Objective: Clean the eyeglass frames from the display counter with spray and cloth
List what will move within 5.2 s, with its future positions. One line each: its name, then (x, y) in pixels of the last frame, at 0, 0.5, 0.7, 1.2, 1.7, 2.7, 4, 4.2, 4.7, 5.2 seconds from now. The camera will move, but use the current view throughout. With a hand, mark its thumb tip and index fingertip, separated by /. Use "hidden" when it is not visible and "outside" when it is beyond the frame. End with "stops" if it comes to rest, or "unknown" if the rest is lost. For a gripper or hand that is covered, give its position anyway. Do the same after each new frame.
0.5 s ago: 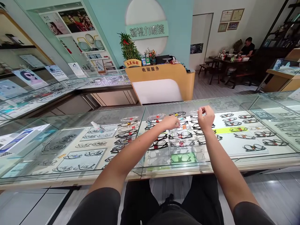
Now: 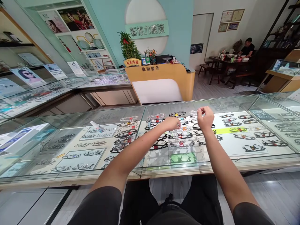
black-framed eyeglasses: (182, 122) (182, 122) (182, 122) (182, 121) (181, 121) (160, 98) (156, 95) (156, 95) (165, 97) (165, 97)
beige cleaning cloth: hidden hidden hidden hidden hidden (121, 103) (120, 94) (122, 94) (130, 98) (130, 98)
left hand: (180, 129)/(179, 129) (179, 129)/(179, 128) (179, 129)/(179, 128) (180, 127)/(178, 127) (179, 123)/(178, 120) (146, 98)/(149, 99) (143, 95)/(146, 96) (144, 95)/(146, 97) (151, 98)/(153, 99) (151, 97)/(153, 99)
right hand: (200, 109)/(199, 113) (199, 109)/(199, 113) (200, 110)/(199, 113) (199, 109)/(199, 113) (199, 109)/(198, 113) (164, 102)/(164, 107) (167, 83)/(167, 81) (164, 84)/(166, 77) (155, 91)/(155, 83) (158, 92)/(157, 75)

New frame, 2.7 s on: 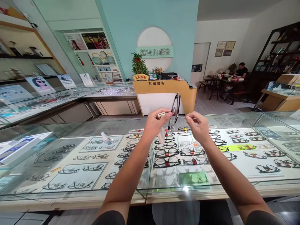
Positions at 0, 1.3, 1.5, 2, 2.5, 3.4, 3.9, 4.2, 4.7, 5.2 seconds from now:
black-framed eyeglasses: (175, 112) (170, 108) (171, 108) (178, 110) (178, 110) (165, 106) (146, 102) (159, 103) (164, 116) (176, 125)
beige cleaning cloth: (161, 119) (159, 113) (160, 114) (165, 117) (165, 117) (158, 116) (154, 119) (155, 118) (148, 130) (98, 173)
left hand: (172, 113)/(172, 114) (168, 110)/(168, 111) (169, 110)/(169, 112) (175, 113)/(174, 114) (176, 113)/(175, 114) (165, 106)/(164, 107) (148, 100)/(149, 104) (160, 104)/(160, 105) (160, 122)/(160, 119) (103, 154)/(101, 147)
right hand: (187, 117)/(186, 122) (193, 102)/(192, 99) (191, 102)/(193, 97) (180, 107)/(180, 100) (183, 108)/(183, 94) (182, 108)/(188, 100) (179, 106)/(186, 103) (181, 108)/(188, 93) (160, 129)/(156, 119) (171, 135)/(168, 125)

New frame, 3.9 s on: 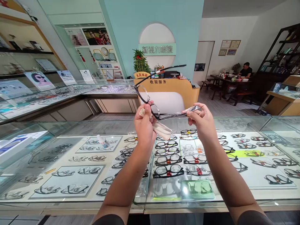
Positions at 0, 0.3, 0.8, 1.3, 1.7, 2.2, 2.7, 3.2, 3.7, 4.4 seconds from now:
black-framed eyeglasses: (147, 104) (162, 105) (165, 124) (179, 135) (189, 139) (201, 129) (188, 114) (179, 116) (175, 117) (183, 111)
beige cleaning cloth: (157, 127) (158, 125) (149, 143) (90, 184) (87, 177) stops
small white spray bottle: (103, 141) (103, 141) (103, 141) (103, 141) (103, 141) (106, 130) (162, 111) (157, 117) (164, 117) (171, 124)
left hand: (150, 103)/(151, 106) (164, 108)/(163, 108) (165, 131)/(163, 126) (97, 161)/(96, 153) (102, 146)/(97, 145) (115, 132)/(114, 132) (169, 120)/(168, 119) (149, 100)/(158, 125) (162, 106)/(165, 124) (174, 114)/(171, 130)
right hand: (187, 111)/(194, 106) (189, 114)/(199, 95) (164, 139)/(159, 126) (176, 145)/(173, 132) (186, 151)/(182, 140) (199, 135)/(194, 136) (186, 120)/(178, 121) (179, 119)/(172, 124) (175, 120)/(166, 125) (182, 111)/(176, 114)

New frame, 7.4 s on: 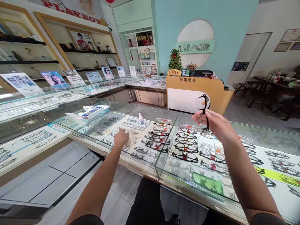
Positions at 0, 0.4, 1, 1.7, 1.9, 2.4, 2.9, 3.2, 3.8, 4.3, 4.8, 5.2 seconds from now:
black-framed eyeglasses: (204, 111) (205, 111) (204, 110) (223, 103) (219, 105) (211, 108) (207, 108) (203, 109) (198, 111) (199, 111) (200, 112) (201, 113)
beige cleaning cloth: (127, 138) (135, 134) (157, 124) (208, 116) (203, 118) (201, 125) (193, 105) (195, 102) (194, 103) (197, 106) (195, 108) (195, 109)
right hand: (205, 112)/(197, 116) (205, 112)/(196, 116) (206, 112)/(197, 117) (224, 104)/(213, 106) (220, 106)/(210, 111) (212, 109)/(205, 115) (208, 110)/(200, 114) (202, 111)/(194, 116) (198, 111)/(190, 118) (198, 113)/(192, 118) (199, 113)/(195, 123) (199, 114)/(195, 125)

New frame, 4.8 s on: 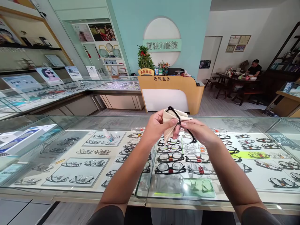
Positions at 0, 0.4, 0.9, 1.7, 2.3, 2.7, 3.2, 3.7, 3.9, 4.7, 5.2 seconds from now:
black-framed eyeglasses: (180, 122) (181, 123) (182, 123) (181, 122) (182, 123) (180, 123) (181, 121) (177, 124) (178, 123) (187, 112) (184, 112)
beige cleaning cloth: (172, 121) (171, 123) (174, 121) (172, 122) (174, 120) (173, 123) (175, 118) (171, 121) (171, 119) (179, 130) (179, 124)
left hand: (179, 120)/(176, 119) (174, 114)/(174, 126) (183, 122)/(178, 119) (174, 113)/(176, 120) (182, 124)/(178, 119) (177, 114)/(177, 118) (174, 113)/(179, 117) (172, 112)/(173, 116) (168, 109)/(174, 119) (180, 118)/(177, 141) (189, 125)/(183, 127)
right hand: (179, 124)/(176, 137) (179, 125)/(176, 139) (181, 123)/(180, 137) (181, 123)/(178, 137) (182, 122)/(180, 137) (178, 125)/(177, 138) (181, 122)/(177, 135) (175, 126)/(171, 139) (176, 123)/(171, 137) (188, 110)/(180, 117) (186, 112)/(177, 117)

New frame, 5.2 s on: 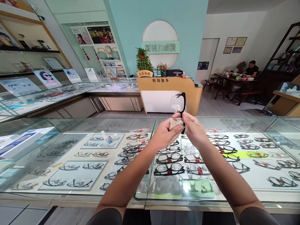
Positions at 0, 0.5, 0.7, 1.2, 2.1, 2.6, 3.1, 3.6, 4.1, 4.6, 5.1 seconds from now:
black-framed eyeglasses: (181, 112) (180, 113) (181, 113) (181, 113) (181, 114) (175, 110) (176, 112) (177, 113) (182, 113) (180, 116) (179, 126)
beige cleaning cloth: (176, 124) (176, 128) (175, 127) (176, 127) (176, 126) (173, 122) (173, 122) (172, 123) (177, 124) (174, 133) (99, 159)
left hand: (185, 125)/(180, 128) (178, 118)/(179, 125) (178, 118)/(178, 126) (180, 120)/(176, 127) (184, 124)/(181, 123) (179, 118)/(175, 121) (180, 119)/(176, 122) (177, 118)/(173, 123) (183, 125)/(181, 118) (169, 121)/(173, 128) (97, 147)/(97, 157)
right hand: (182, 113)/(174, 117) (181, 114)/(171, 117) (181, 114)/(178, 118) (181, 115)/(181, 119) (181, 115)/(181, 120) (183, 115)/(185, 115) (183, 116)/(187, 118) (181, 119)/(183, 120) (181, 115)/(179, 121) (180, 117)/(175, 119) (177, 130)/(179, 135)

